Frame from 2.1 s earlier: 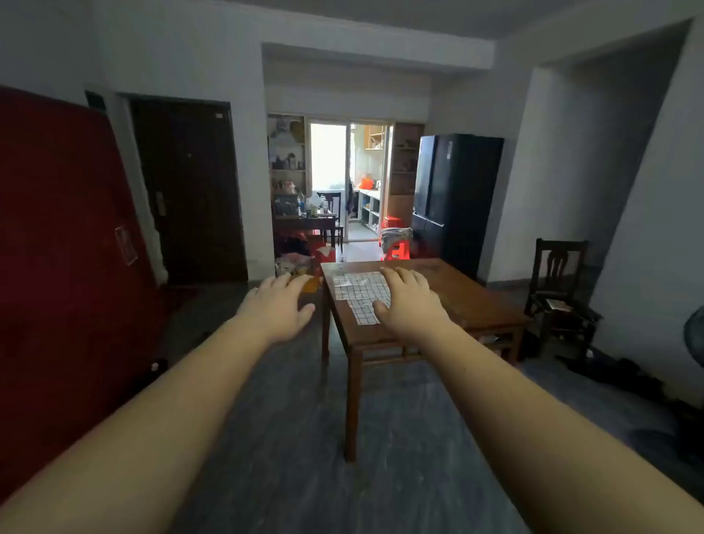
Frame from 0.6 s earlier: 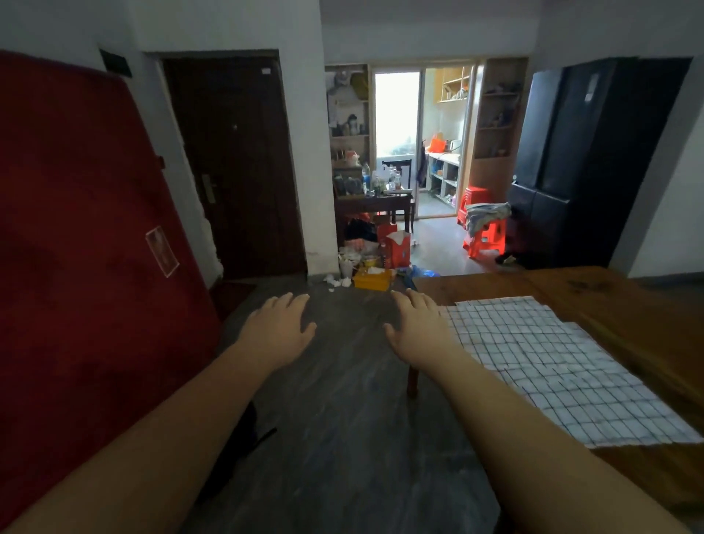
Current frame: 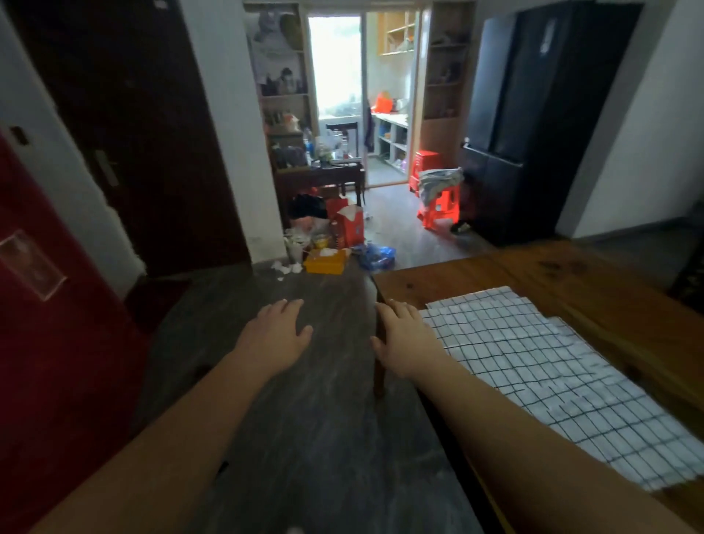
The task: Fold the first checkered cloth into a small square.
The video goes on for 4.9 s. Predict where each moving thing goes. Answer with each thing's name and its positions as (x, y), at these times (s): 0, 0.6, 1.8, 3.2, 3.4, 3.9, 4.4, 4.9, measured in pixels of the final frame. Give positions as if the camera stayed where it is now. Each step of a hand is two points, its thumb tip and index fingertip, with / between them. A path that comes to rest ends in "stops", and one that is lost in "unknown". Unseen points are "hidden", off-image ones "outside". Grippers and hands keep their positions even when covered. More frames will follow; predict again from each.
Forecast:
white checkered cloth: (504, 350) (504, 350) (486, 347) (484, 346) (484, 355) (486, 360) (490, 351) (476, 348)
left hand: (312, 324)/(299, 295) (392, 287)/(398, 272) (403, 337)/(424, 332) (480, 282)/(483, 282) (487, 289)/(496, 287) (445, 288)/(446, 292) (450, 303)/(454, 306) (429, 300)/(430, 301)
right hand: (370, 337)/(378, 299) (435, 326)/(457, 310) (416, 379)/(440, 377) (542, 348)/(541, 350) (554, 358)/(552, 357) (502, 376)/(509, 375) (462, 365)/(479, 365) (456, 377)/(477, 375)

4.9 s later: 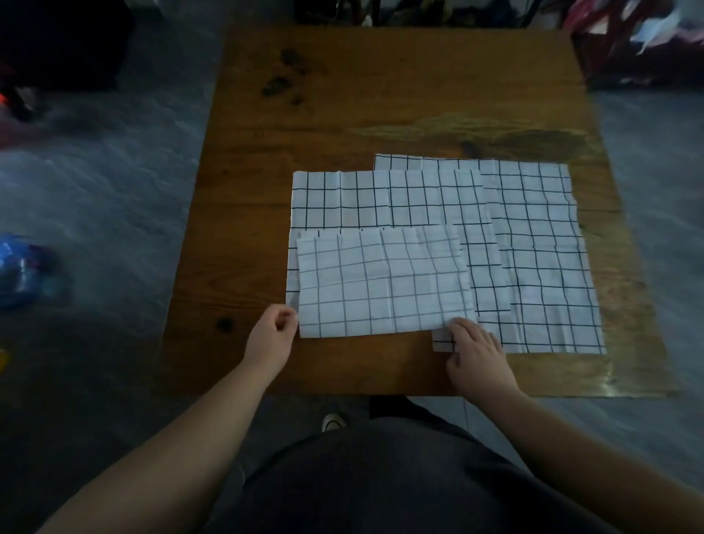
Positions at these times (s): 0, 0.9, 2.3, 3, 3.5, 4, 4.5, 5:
white checkered cloth: (383, 282) (386, 280) (389, 280) (385, 279) (380, 273) (342, 276) (334, 290) (337, 287)
left hand: (297, 315)/(297, 312) (336, 362)/(325, 325) (371, 317)/(374, 281) (383, 310)/(380, 263) (384, 311)/(378, 264) (309, 315)/(313, 281) (297, 329)/(306, 300) (297, 332)/(308, 308)
right hand: (454, 354)/(450, 320) (440, 354)/(445, 319) (463, 317)/(471, 305) (463, 319)/(471, 313) (432, 297)/(437, 287) (350, 337)/(352, 296) (367, 326)/(354, 306) (356, 326)/(347, 298)

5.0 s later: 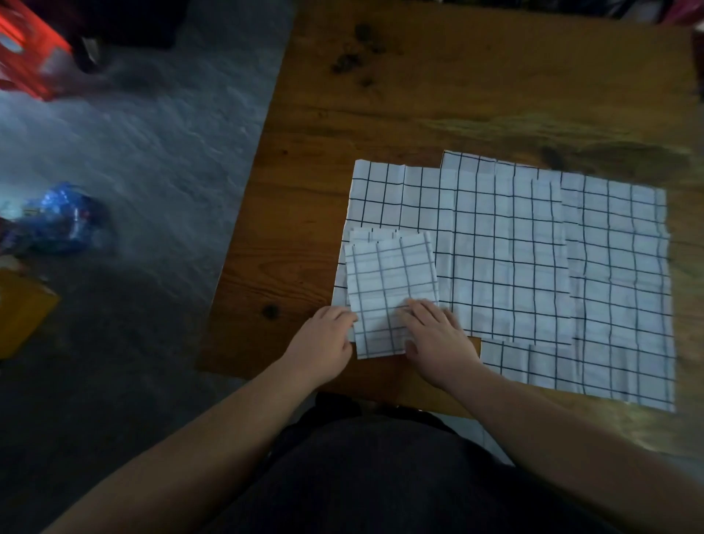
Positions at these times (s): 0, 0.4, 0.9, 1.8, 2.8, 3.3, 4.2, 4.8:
white checkered cloth: (391, 292) (392, 284) (391, 282) (393, 284) (406, 291) (409, 286) (411, 294) (409, 293)
left hand: (345, 333)/(358, 309) (340, 337)/(358, 313) (342, 342)/(356, 317) (371, 372)/(370, 328) (343, 301)/(340, 268) (397, 344)/(394, 301) (396, 386)/(372, 343) (415, 371)/(402, 332)
right hand: (406, 336)/(399, 304) (401, 330)/(399, 296) (414, 331)/(415, 295) (434, 377)/(434, 336) (393, 385)/(376, 353) (422, 359)/(413, 322) (476, 345)/(476, 308) (445, 358)/(437, 320)

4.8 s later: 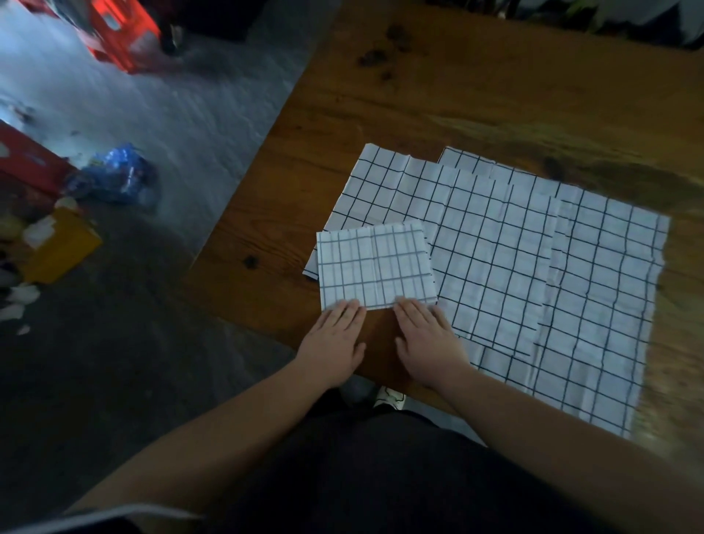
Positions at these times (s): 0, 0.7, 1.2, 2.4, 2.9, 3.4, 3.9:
white checkered cloth: (375, 265) (370, 266) (370, 268) (337, 263) (341, 265) (341, 265) (321, 260)
left hand: (365, 339)/(362, 301) (334, 300)/(344, 278) (332, 294)/(342, 265) (306, 302)/(331, 286) (315, 332)/(335, 303) (308, 326)/(326, 296) (274, 278)/(284, 252)
right hand: (396, 332)/(398, 297) (424, 293)/(433, 284) (414, 294)/(431, 288) (360, 300)/(354, 276) (351, 338)/(351, 306) (360, 337)/(369, 301) (296, 330)/(290, 303)

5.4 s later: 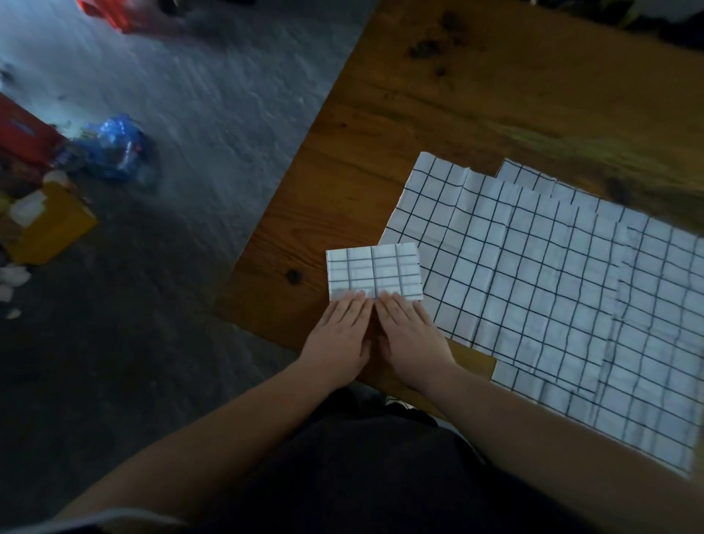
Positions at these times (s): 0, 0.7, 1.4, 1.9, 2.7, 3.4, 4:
white checkered cloth: (374, 273) (373, 273) (372, 272) (353, 271) (347, 271) (348, 273) (352, 265)
left hand: (372, 335)/(367, 293) (350, 300)/(349, 297) (342, 297)/(349, 272) (339, 298)/(345, 268) (334, 321)/(354, 295) (323, 316)/(335, 298) (351, 297)/(376, 282)
right hand: (378, 330)/(380, 294) (408, 292)/(420, 279) (406, 292)/(417, 279) (363, 299)/(365, 272) (366, 331)/(358, 290) (373, 331)/(372, 289) (383, 335)/(370, 287)

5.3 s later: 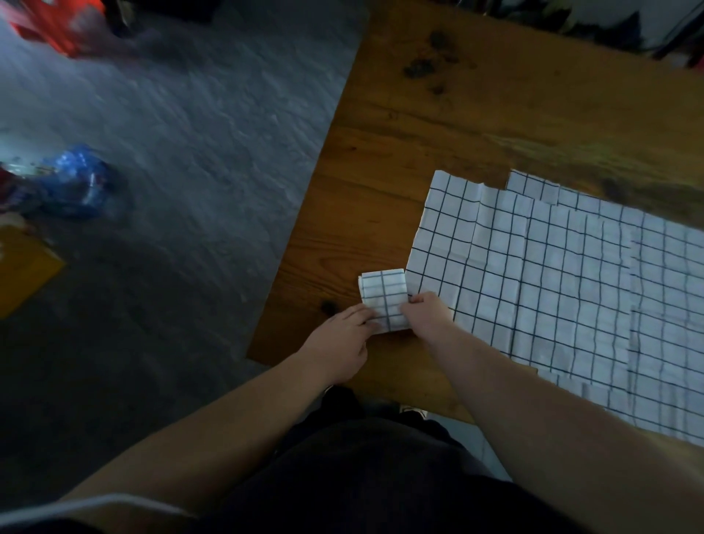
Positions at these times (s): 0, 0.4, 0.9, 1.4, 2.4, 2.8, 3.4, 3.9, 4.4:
white checkered cloth: (385, 299) (393, 305) (401, 334) (24, 393) outside outside outside outside outside
left hand: (366, 337)/(381, 317) (367, 332)/(374, 313) (367, 353)/(371, 336) outside outside outside outside outside outside
right hand: (403, 305)/(406, 299) (408, 305)/(412, 301) (434, 341)/(430, 335) (65, 369)/(72, 368) outside outside outside outside outside

